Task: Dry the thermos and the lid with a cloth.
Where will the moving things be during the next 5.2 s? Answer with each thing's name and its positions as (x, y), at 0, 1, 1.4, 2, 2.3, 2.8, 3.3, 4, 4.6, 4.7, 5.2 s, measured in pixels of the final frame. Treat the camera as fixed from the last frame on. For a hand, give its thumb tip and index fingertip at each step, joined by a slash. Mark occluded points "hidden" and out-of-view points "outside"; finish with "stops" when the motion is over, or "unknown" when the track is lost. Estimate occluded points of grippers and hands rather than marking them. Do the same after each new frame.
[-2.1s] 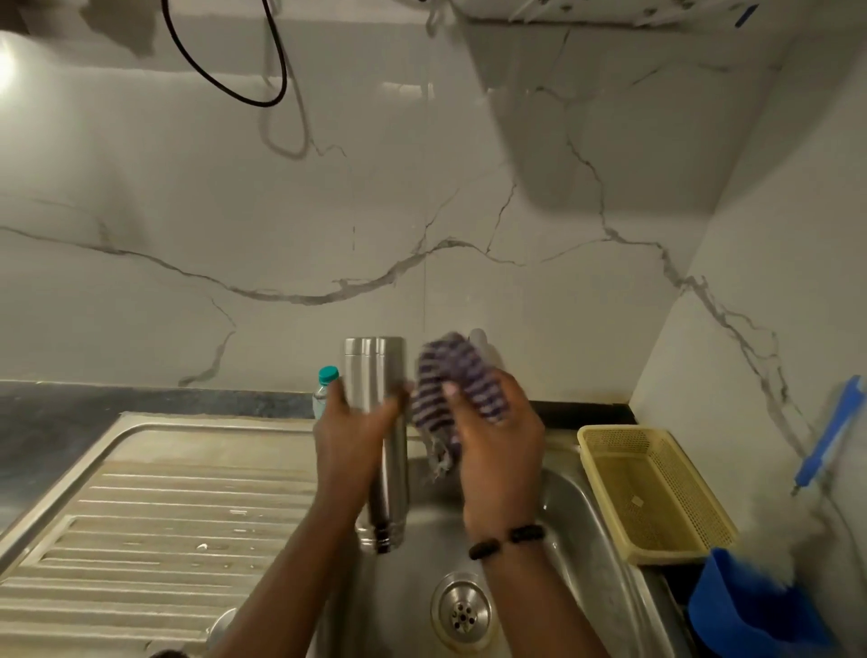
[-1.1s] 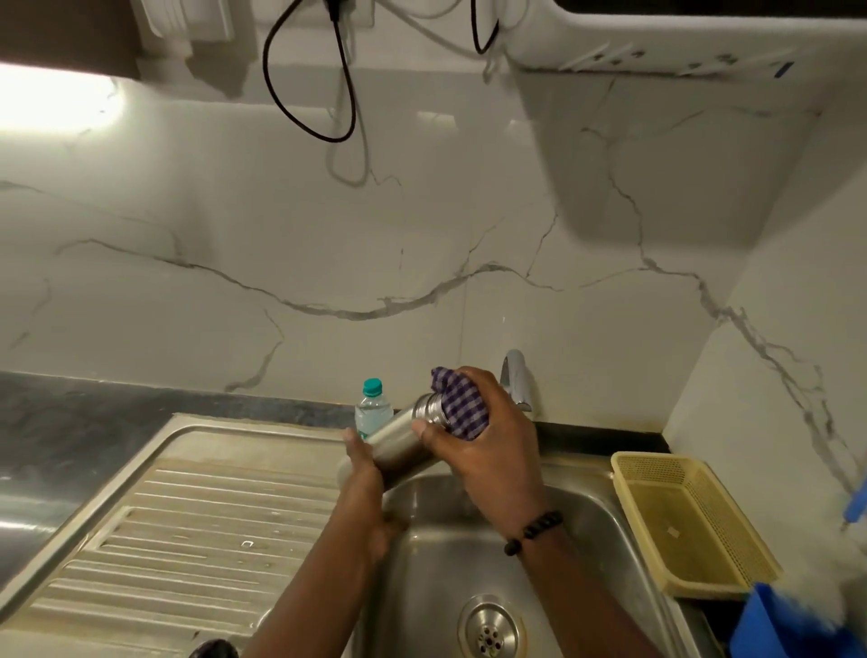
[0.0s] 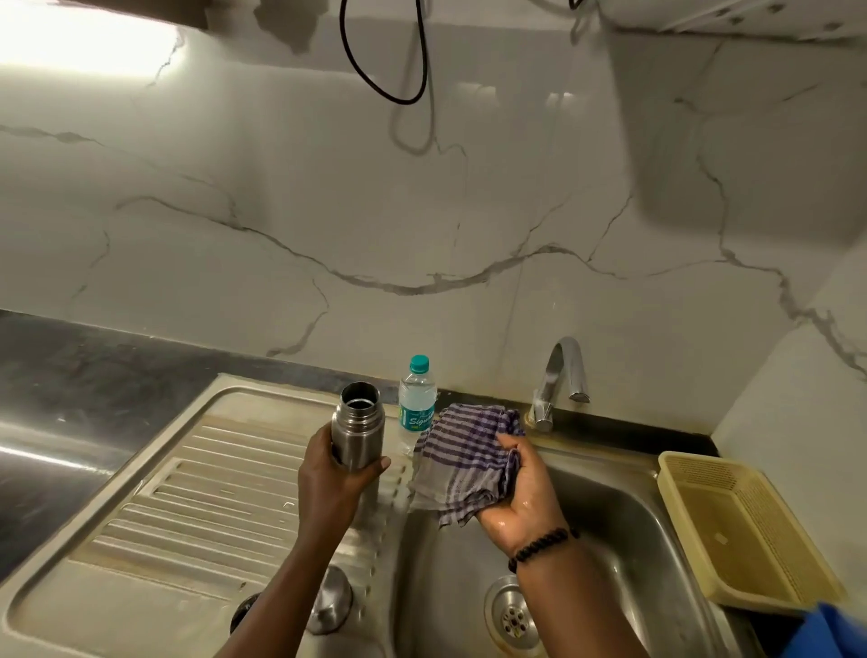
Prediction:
purple checked cloth: (465, 459) (450, 498) (480, 510) (496, 497) (490, 524) (517, 507) (530, 476) (557, 471) (599, 480) (606, 471) (544, 448)
steel cup lid with black interior: (328, 600) (326, 601) (372, 561) (454, 504) (471, 515) (485, 487) (496, 451) (525, 433) (499, 436) (510, 446) hidden
left hand: (391, 464)/(349, 426) (352, 607)/(339, 519) (385, 566)/(368, 534) (445, 461)/(477, 471) (459, 468)/(487, 487) (471, 438)/(500, 462) (497, 414)/(506, 428) (541, 442)/(520, 404) (531, 480)/(504, 418) (534, 493)/(514, 427) (527, 457)/(538, 459)
right hand: (488, 434)/(467, 428) (478, 463)/(450, 460) (526, 465)/(486, 464) (487, 524)/(478, 457) (492, 538)/(469, 501) (506, 520)/(489, 482) (519, 453)/(513, 447) (539, 447)/(530, 442) (620, 456)/(596, 461) (638, 443)/(619, 442) (535, 494)/(533, 438)

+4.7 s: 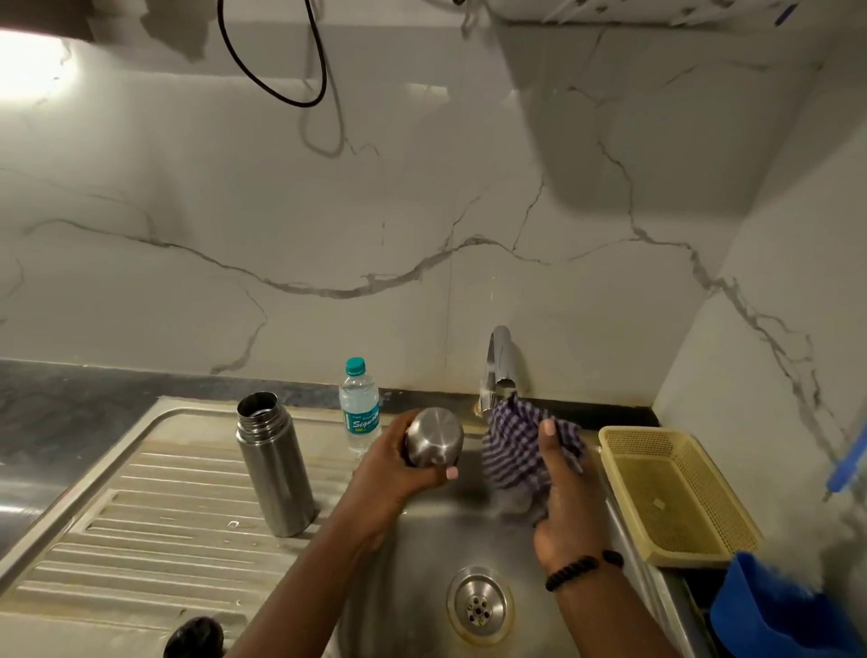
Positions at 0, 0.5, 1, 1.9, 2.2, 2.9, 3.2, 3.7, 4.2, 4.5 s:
purple checked cloth: (526, 452) (455, 436) (468, 439) (497, 447) (522, 452) (463, 488) (413, 518) (403, 527) (391, 527) (399, 512)
steel cup lid with black interior: (433, 438) hidden hidden (472, 421) (480, 421) (347, 527) (304, 561) (285, 578) stops
black thermos stopper: (194, 640) (194, 640) (194, 640) (194, 640) (194, 640) (194, 640) (194, 640) (194, 640) (196, 647) (254, 549)
left hand: (458, 481)/(438, 419) (447, 447)/(457, 447) (460, 432)/(479, 420) (480, 436)/(495, 417) (480, 451)/(491, 432) (358, 568)/(360, 563) (312, 607)/(313, 602) (299, 638)/(297, 584) (228, 657)/(207, 610) (233, 534)/(261, 531)
right hand: (549, 421)/(541, 422) (442, 482)/(448, 428) (452, 449)/(460, 381) (504, 415)/(475, 422) (521, 428)/(474, 454) (485, 460)/(458, 442) (448, 483)/(407, 482) (439, 487)/(396, 486) (423, 485)/(381, 484) (427, 481)/(389, 476)

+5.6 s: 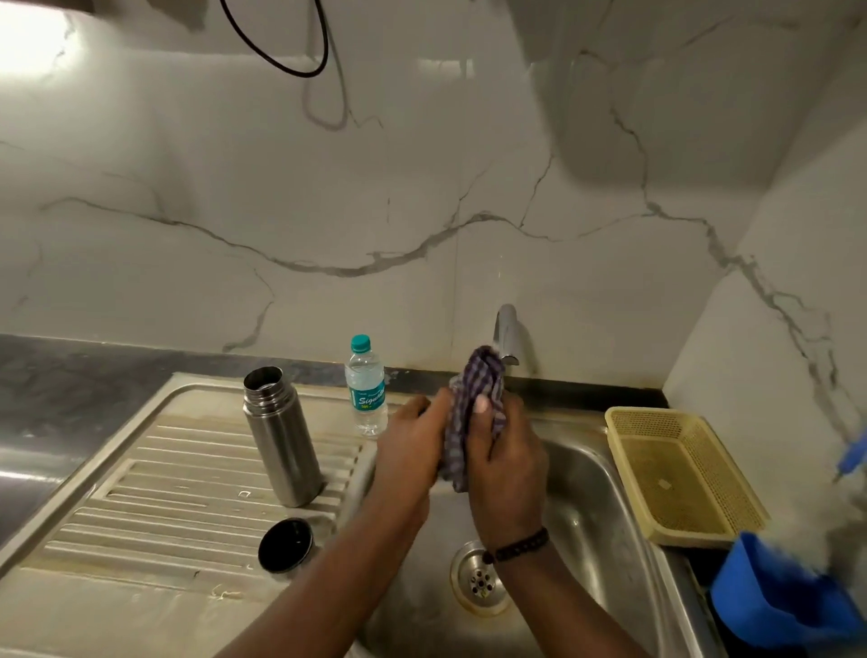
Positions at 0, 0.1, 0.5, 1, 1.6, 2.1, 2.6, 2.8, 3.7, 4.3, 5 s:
purple checked cloth: (473, 407) (459, 414) (485, 421) (506, 435) (530, 416) (537, 363) (479, 415) (490, 406) (499, 374) (556, 367) (542, 387)
black thermos stopper: hidden hidden (462, 424) (469, 425) (432, 391) (445, 416) (464, 423) (474, 426) (472, 421) (468, 414) (452, 379)
left hand: (447, 387)/(458, 411) (450, 393)/(486, 413) (485, 419)/(467, 406) (506, 443)/(468, 403) (413, 384)/(425, 377) (411, 383)/(444, 396) (441, 362)/(464, 385) (478, 383)/(470, 389) (445, 372)/(477, 397) (482, 446)/(473, 388) (439, 379)/(454, 367)
right hand: (480, 392)/(474, 397) (464, 413)/(474, 401) (488, 388)/(466, 422) (507, 418)/(497, 435) (551, 390)/(532, 387) (535, 372)/(547, 347) (479, 401)/(475, 377) (504, 374)/(476, 399) (487, 393)/(503, 356) (544, 368)/(550, 353) (532, 400)/(545, 370)

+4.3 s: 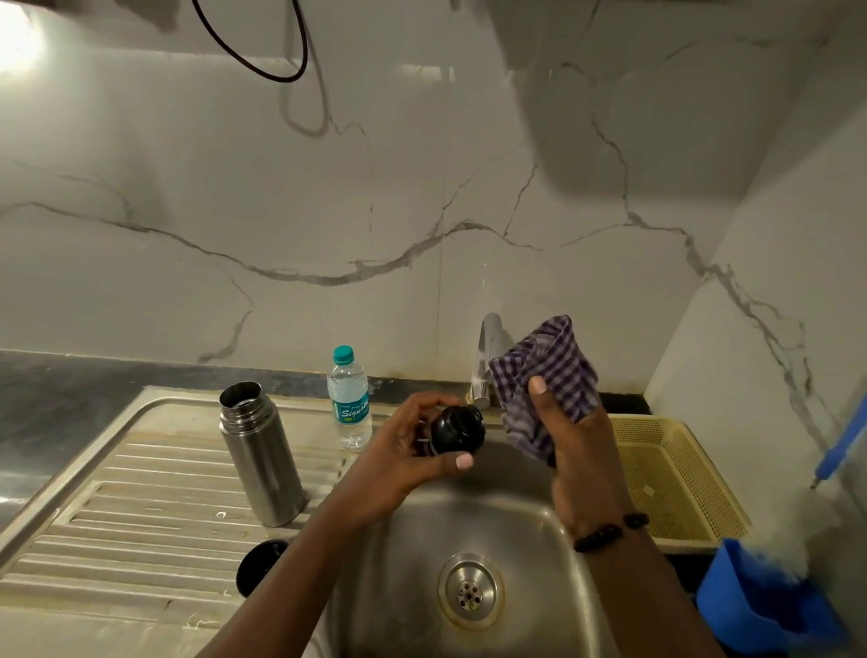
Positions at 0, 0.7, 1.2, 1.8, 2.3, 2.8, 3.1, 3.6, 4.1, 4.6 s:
purple checked cloth: (543, 381) (530, 402) (496, 402) (444, 478) (386, 500) (351, 524) (357, 524) (454, 494) (520, 494) (650, 441)
black thermos stopper: (455, 430) (438, 395) (437, 409) (314, 493) (202, 637) (200, 654) stops
left hand: (470, 463)/(460, 403) (425, 395)/(440, 381) (465, 430)/(439, 392) (343, 519)/(302, 475) outside/(214, 598) outside/(201, 592) (269, 523)/(262, 518) (442, 453)/(435, 456) (512, 399)/(515, 429) (573, 445)/(578, 455)
right hand: (532, 383)/(536, 365) (520, 416)/(532, 384) (471, 412)/(487, 391) (468, 453)/(444, 437) (401, 466)/(381, 459) (373, 488)/(349, 481) (400, 481)/(353, 485) (504, 466)/(446, 469) (534, 492)/(512, 473) (658, 429)/(655, 418)

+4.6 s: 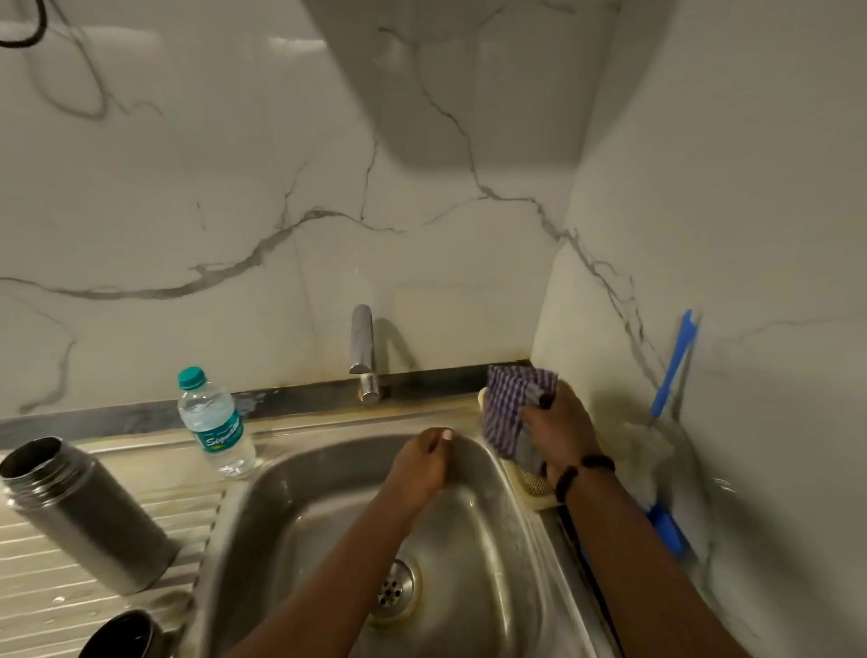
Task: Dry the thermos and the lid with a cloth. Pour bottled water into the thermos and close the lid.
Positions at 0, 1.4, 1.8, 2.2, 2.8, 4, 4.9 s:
purple checked cloth: (516, 411) (543, 451) stops
clear plastic water bottle with teal label: (217, 425) (217, 425) (217, 425) (231, 423) (315, 473) (337, 524) (307, 582)
teal bottle cap: (191, 377) (191, 377) (191, 377) (210, 381) (286, 405) (216, 531) outside
left hand: (451, 428)/(460, 435) (244, 454)/(238, 450) (222, 387)/(155, 372) (244, 391)/(208, 381) (301, 418)/(298, 387) (241, 544)/(231, 509) outside
right hand: (524, 397)/(522, 386) (332, 471)/(332, 474) (289, 459)/(286, 462) (303, 447)/(303, 443) (278, 493)/(303, 424) (295, 550)/(331, 492) (257, 620)/(294, 547)

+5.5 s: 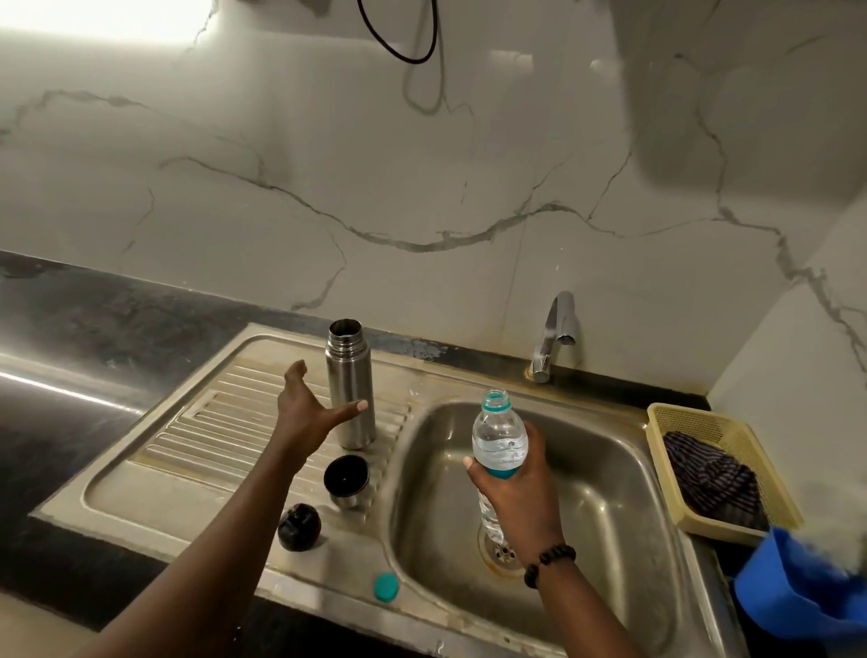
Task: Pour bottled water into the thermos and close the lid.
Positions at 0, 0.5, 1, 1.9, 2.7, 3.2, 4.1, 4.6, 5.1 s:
stainless steel thermos: (351, 387) (394, 383) (479, 431) (498, 430) (506, 416) stops
clear plastic water bottle with teal label: (500, 465) (535, 443) (599, 431) (645, 398) (668, 376) (663, 376) (672, 372) (675, 367) (676, 364)
left hand: (365, 406)/(303, 365) (424, 388)/(394, 352) (509, 451)/(483, 390) (530, 443)/(503, 382) (538, 430)/(508, 363) (540, 427)/(510, 360) (543, 433)/(514, 367) stops
right hand: (464, 466)/(500, 424) (494, 451)/(531, 402) (564, 447)/(584, 381) (608, 417)/(610, 345) (628, 394)/(623, 317) (623, 396)/(618, 318) (638, 399)/(626, 318) (644, 404)/(631, 323) (647, 403)/(632, 320)

